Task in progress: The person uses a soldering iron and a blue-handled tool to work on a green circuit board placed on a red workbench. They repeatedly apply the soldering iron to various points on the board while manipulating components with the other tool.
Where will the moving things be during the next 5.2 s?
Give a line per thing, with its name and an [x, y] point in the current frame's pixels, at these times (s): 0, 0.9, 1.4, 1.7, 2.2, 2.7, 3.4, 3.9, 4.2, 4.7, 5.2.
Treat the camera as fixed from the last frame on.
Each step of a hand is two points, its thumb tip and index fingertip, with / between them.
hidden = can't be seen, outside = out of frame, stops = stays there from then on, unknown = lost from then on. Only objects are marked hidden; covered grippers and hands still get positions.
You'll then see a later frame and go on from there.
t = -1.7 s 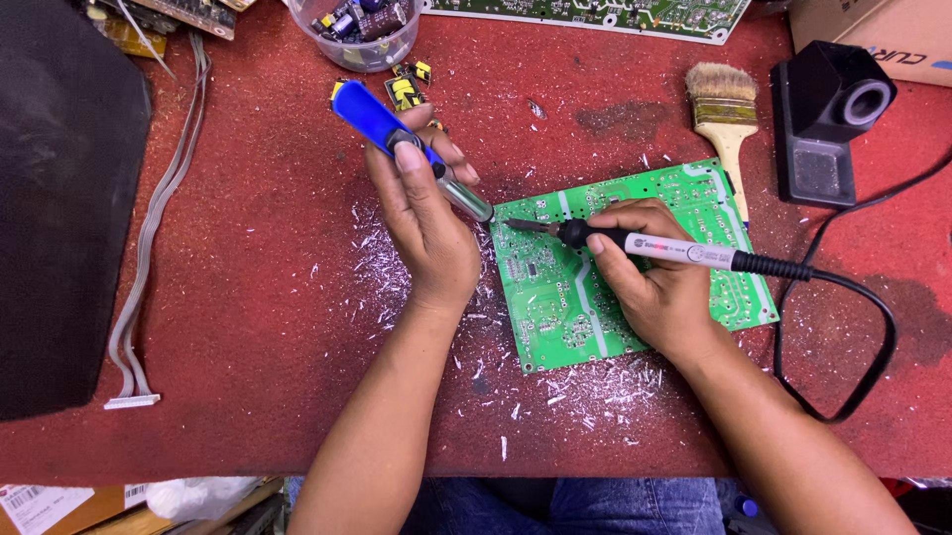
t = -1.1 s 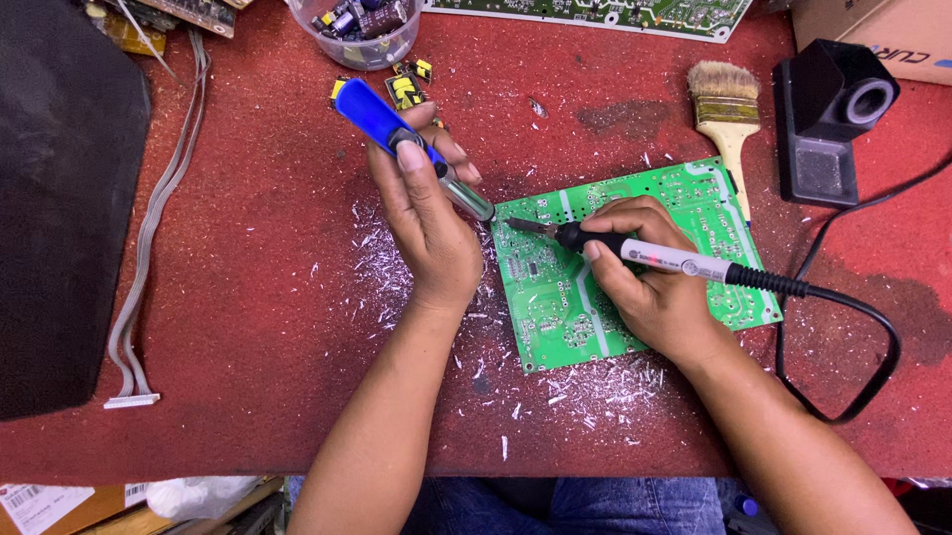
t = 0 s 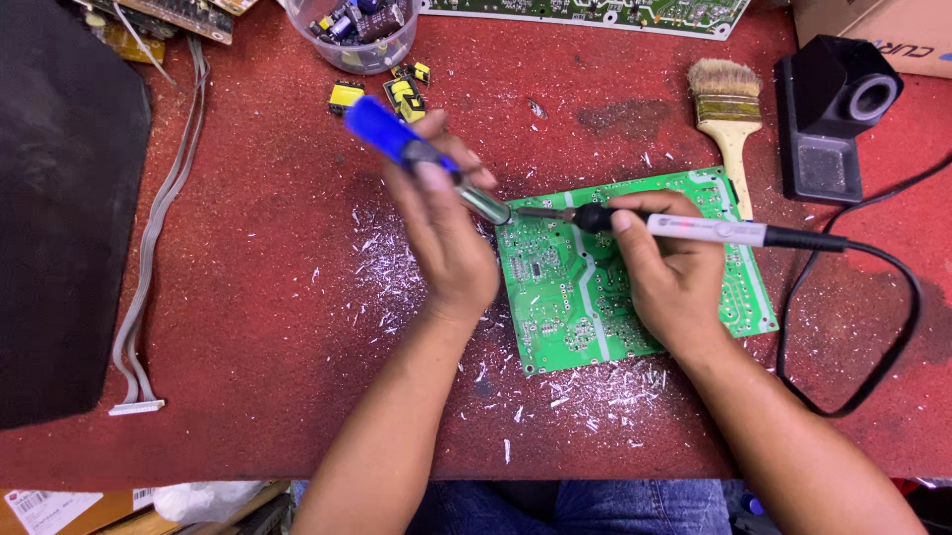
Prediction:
blue and silver desoldering pump: [436, 166] [338, 184] [332, 173] [456, 162] [378, 156] [425, 155] [449, 153] [448, 152] [450, 153] [444, 151] [440, 152]
white and black soldering iron: [677, 226] [700, 228] [712, 225] [712, 229] [695, 236] [692, 233] [673, 233] [672, 233] [672, 231] [667, 243] [661, 253]
left hand: [423, 172]/[435, 121] [259, 157]/[357, 172] [287, 151]/[281, 118] [455, 165]/[473, 135] [340, 150]/[357, 105] [414, 152]/[411, 99] [446, 156]/[454, 103] [448, 154]/[455, 104] [451, 156]/[455, 104] [442, 153]/[453, 103] [430, 151]/[441, 104]
right hand: [624, 216]/[618, 206] [645, 214]/[640, 206] [658, 210]/[651, 202] [657, 213]/[656, 201] [639, 222]/[636, 210] [637, 219]/[633, 212] [618, 222]/[613, 213] [620, 222]/[614, 213] [621, 221]/[615, 215] [597, 235]/[603, 220] [594, 242]/[597, 224]

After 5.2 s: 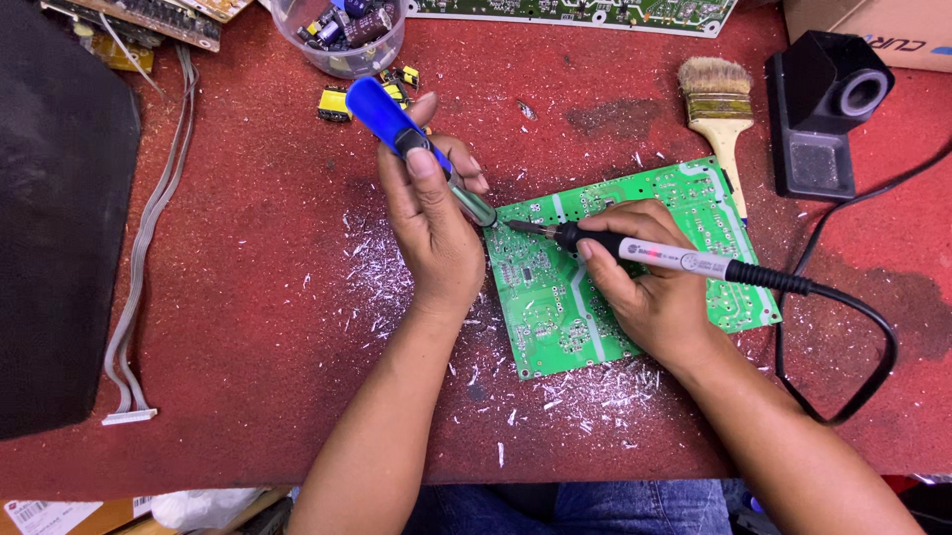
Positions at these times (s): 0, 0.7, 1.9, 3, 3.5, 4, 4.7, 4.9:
blue and silver desoldering pump: [425, 156] [427, 153] [430, 154] [496, 153] [365, 139] [307, 177] [410, 156] [346, 166]
white and black soldering iron: [650, 253] [654, 242] [655, 242] [710, 209] [699, 222] stops
left hand: [414, 155]/[426, 108] [416, 155]/[431, 107] [421, 156]/[440, 113] [528, 168]/[509, 109] [374, 145]/[378, 91] [263, 153]/[271, 116] [399, 156]/[417, 123] [273, 148]/[315, 111]
right hand: [583, 243]/[586, 224] [584, 237]/[589, 214] [585, 239]/[603, 220] [639, 202]/[652, 188] [630, 214]/[643, 201] [620, 221]/[635, 204] stops

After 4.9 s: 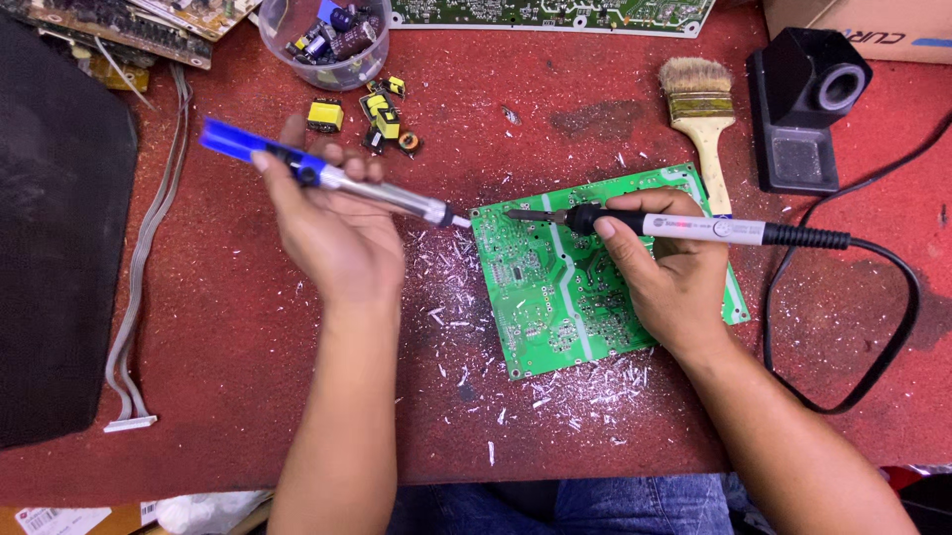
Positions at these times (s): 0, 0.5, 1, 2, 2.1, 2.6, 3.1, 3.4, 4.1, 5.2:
blue and silver desoldering pump: [330, 177] [356, 196] [365, 197] [375, 202] [375, 202] [376, 201] [370, 199] [295, 194] [395, 167] [397, 164]
white and black soldering iron: [671, 226] [682, 255] [587, 286] [574, 282] [573, 282] [571, 284] [563, 283] [562, 298] [651, 234] [619, 249]
left hand: [258, 162]/[299, 125] [290, 167]/[317, 140] [294, 172]/[321, 134] [307, 179]/[331, 137] [307, 179]/[332, 139] [308, 177]/[333, 137] [301, 178]/[326, 138] [223, 188]/[240, 136] [392, 164]/[387, 124] [397, 164]/[391, 121]
right hand: [603, 222]/[619, 203] [605, 250]/[622, 225] [539, 270]/[545, 240] [526, 264]/[545, 241] [527, 264]/[543, 243] [524, 261]/[536, 243] [524, 261]/[531, 244] [524, 280]/[527, 262] [581, 217]/[589, 199] [548, 234]/[561, 220]

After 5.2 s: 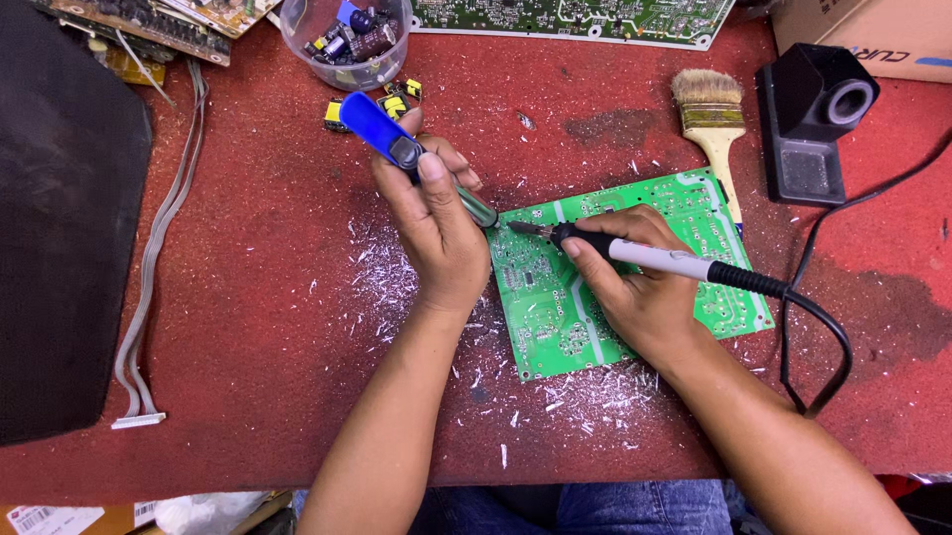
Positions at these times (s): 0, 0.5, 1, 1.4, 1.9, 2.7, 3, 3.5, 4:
blue and silver desoldering pump: [422, 163] [425, 164] [426, 165] [418, 166] [424, 161] [380, 148] [348, 192] [374, 177] [440, 169]
white and black soldering iron: [637, 254] [640, 245] [642, 235] [645, 236] [647, 247] [704, 233] [685, 224] [689, 205] [671, 226]
left hand: [423, 164]/[417, 121] [425, 166]/[419, 123] [427, 165]/[421, 123] [417, 165]/[414, 123] [423, 163]/[417, 118] [388, 146]/[385, 103] [268, 171]/[377, 198] [333, 165]/[344, 129] [436, 166]/[452, 132]
right hand: [566, 238]/[579, 224] [563, 230]/[577, 218] [567, 224]/[576, 210] [571, 223]/[580, 208] [575, 236]/[585, 219] [631, 219]/[652, 197] [619, 215]/[628, 207] [626, 211]/[636, 190] [625, 219]/[632, 201]

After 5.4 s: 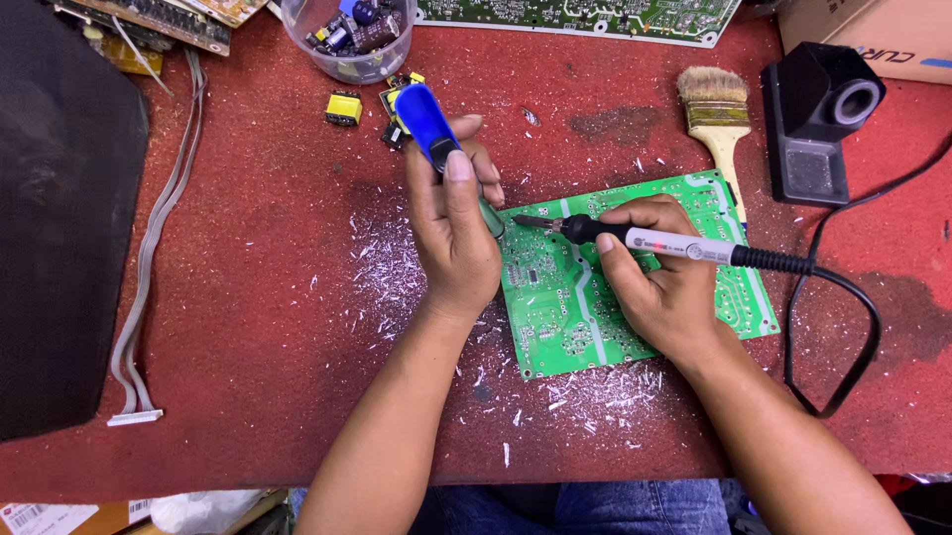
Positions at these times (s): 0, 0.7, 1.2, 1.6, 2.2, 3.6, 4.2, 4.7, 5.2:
blue and silver desoldering pump: [451, 163] [451, 164] [425, 171] [428, 169] [433, 164] [436, 158] [391, 145] [367, 155] [424, 143]
white and black soldering iron: [656, 242] [655, 247] [660, 247] [660, 250] [659, 252] [653, 242] [657, 236] [666, 230] [681, 225]
left hand: [451, 161]/[470, 127] [449, 164]/[472, 130] [419, 173]/[438, 131] [427, 173]/[438, 130] [434, 170]/[446, 127] [460, 157]/[450, 116] [286, 152]/[422, 142] [334, 130]/[343, 105] [400, 129]/[443, 117]
right hand: [607, 236]/[612, 220] [607, 236]/[610, 223] [611, 235]/[615, 224] [608, 238]/[613, 227] [607, 240]/[614, 228] [597, 233]/[608, 222] [606, 229]/[612, 214] [618, 226]/[624, 211] [633, 217]/[636, 203]

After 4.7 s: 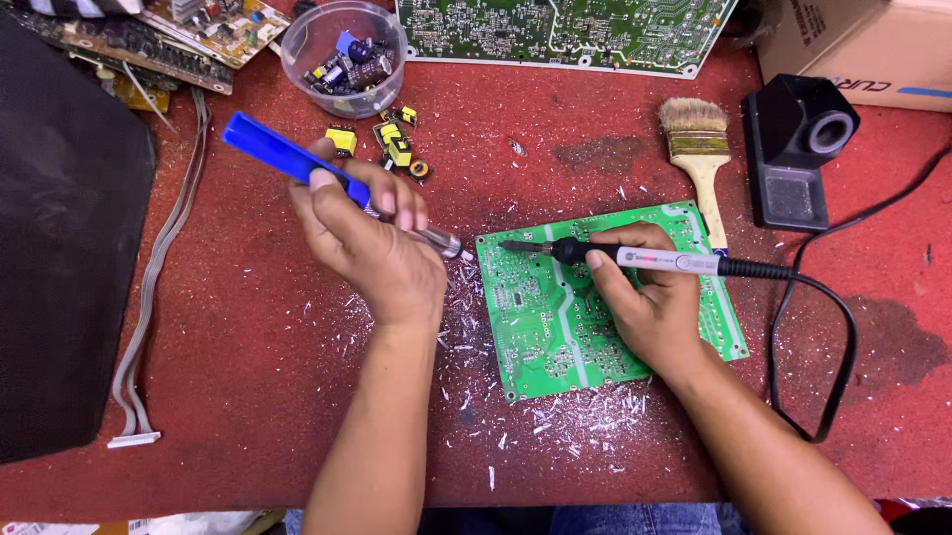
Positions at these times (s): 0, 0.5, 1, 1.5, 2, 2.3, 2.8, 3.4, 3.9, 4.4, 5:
blue and silver desoldering pump: [351, 192] [405, 180] [416, 176] [418, 175] [422, 169] [421, 169] [422, 169] [416, 173] [420, 175] [454, 162] [369, 195]
white and black soldering iron: [641, 257] [655, 252] [641, 252] [643, 254] [634, 266] [634, 270] [626, 275] [624, 275] [631, 270] [666, 254] [658, 250]
left hand: [319, 171]/[328, 146] [381, 168]/[423, 155] [397, 164]/[442, 154] [401, 165]/[444, 156] [406, 164]/[449, 157] [408, 162]/[452, 155] [413, 161]/[453, 156] [401, 163]/[445, 155] [395, 166]/[442, 156] [483, 167]/[476, 134] [295, 177]/[402, 211]
right hand: [596, 252]/[601, 238] [610, 244]/[613, 231] [597, 250]/[599, 235] [599, 250]/[601, 237] [587, 258]/[593, 246] [583, 263]/[590, 247] [574, 265]/[583, 251] [573, 263]/[579, 252] [582, 260]/[586, 248] [618, 242]/[623, 231] [609, 243]/[611, 233]

